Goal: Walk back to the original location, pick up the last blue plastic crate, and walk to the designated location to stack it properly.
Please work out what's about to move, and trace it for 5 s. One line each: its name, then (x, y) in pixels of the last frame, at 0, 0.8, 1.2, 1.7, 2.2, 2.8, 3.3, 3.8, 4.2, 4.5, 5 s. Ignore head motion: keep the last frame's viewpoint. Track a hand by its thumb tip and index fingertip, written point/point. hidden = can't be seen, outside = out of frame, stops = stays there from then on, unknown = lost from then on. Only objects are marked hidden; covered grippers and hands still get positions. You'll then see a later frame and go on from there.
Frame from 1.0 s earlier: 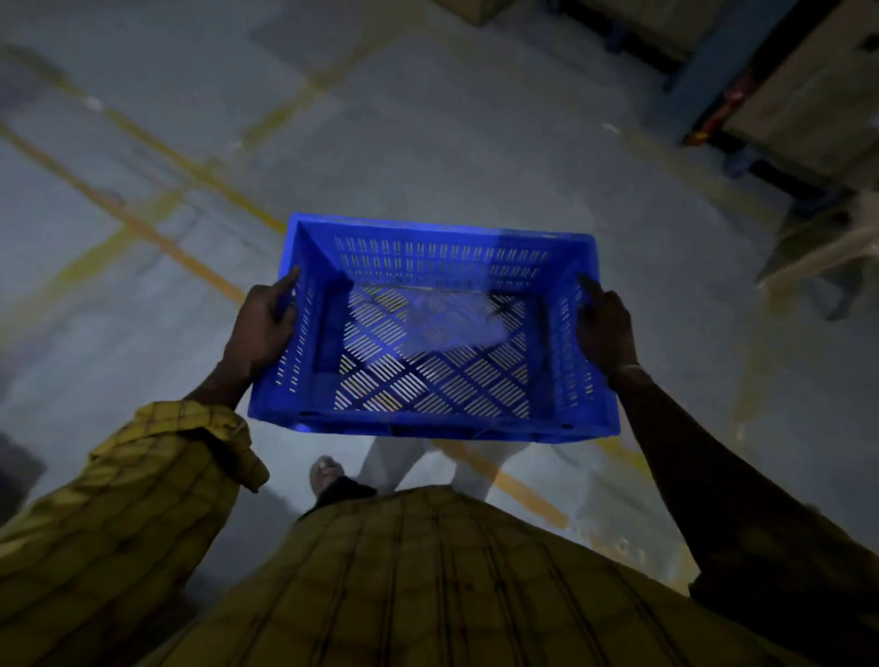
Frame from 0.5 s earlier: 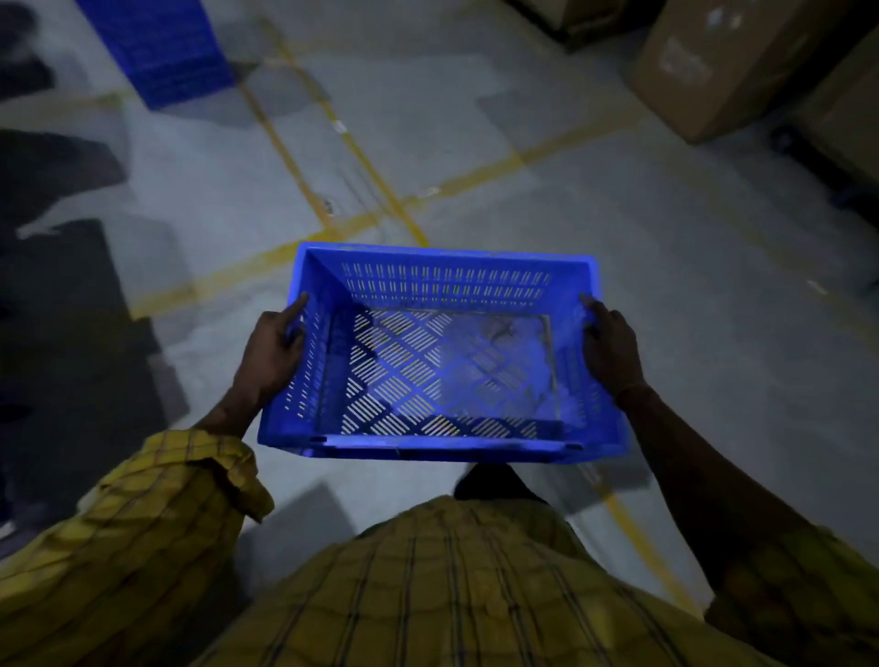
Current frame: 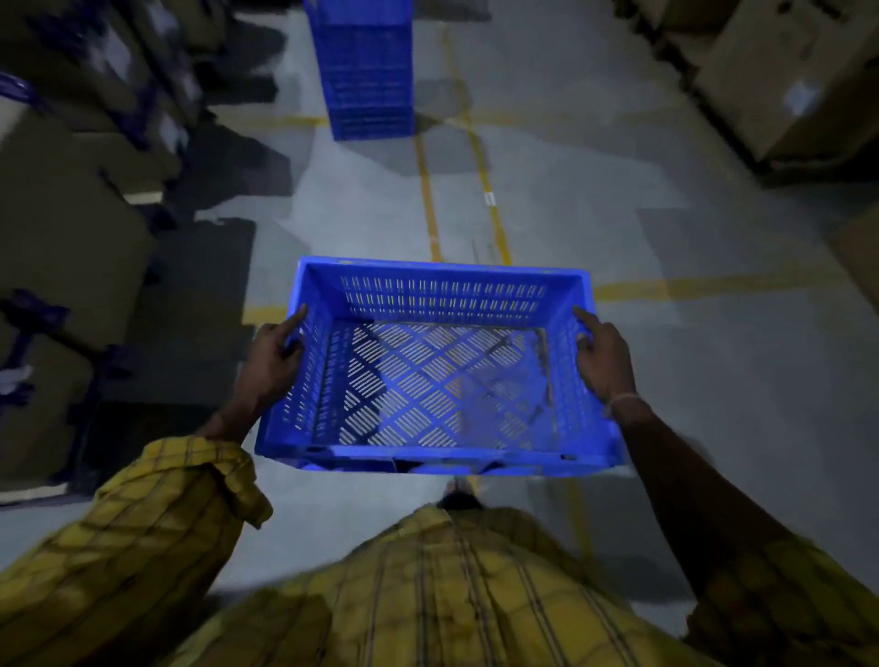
blue slotted plastic crate: (439, 367) (366, 138) (357, 70) outside outside outside outside outside outside outside outside
left hand: (299, 343)/(305, 308) (261, 114)/(263, 92) (269, 43)/(270, 25) outside outside outside outside outside outside outside outside
right hand: (586, 345)/(579, 315) (465, 115)/(460, 93) (444, 55)/(441, 34) outside outside outside outside outside outside outside outside

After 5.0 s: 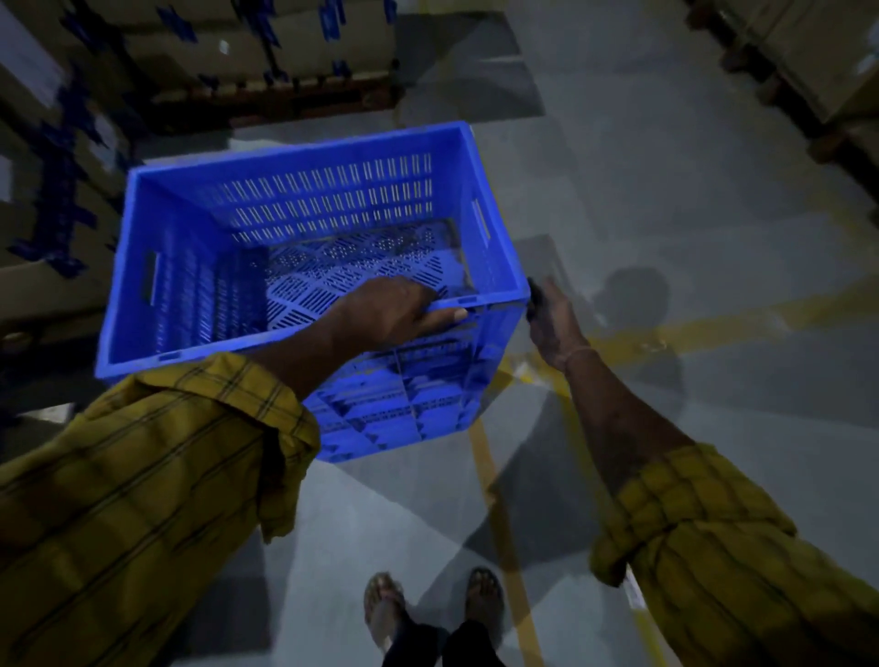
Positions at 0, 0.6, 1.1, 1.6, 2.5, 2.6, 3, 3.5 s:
blue slotted plastic crate: (316, 264) (306, 267) (303, 263) (288, 272) (293, 269) (292, 271) (313, 269) (313, 269)
left hand: (460, 313)/(417, 315) (459, 312)/(417, 317) (332, 338)/(295, 332) (268, 353)/(232, 326) (155, 362)/(205, 353) (117, 351)/(166, 336) (195, 337)/(151, 282) (207, 352)/(167, 287)
right hand: (524, 279)/(516, 284) (515, 224)/(500, 233) (462, 251)/(506, 209) (219, 302)/(274, 344) (199, 329)/(292, 315) (200, 328)/(297, 323) (211, 316)/(286, 314) (455, 281)/(477, 225)

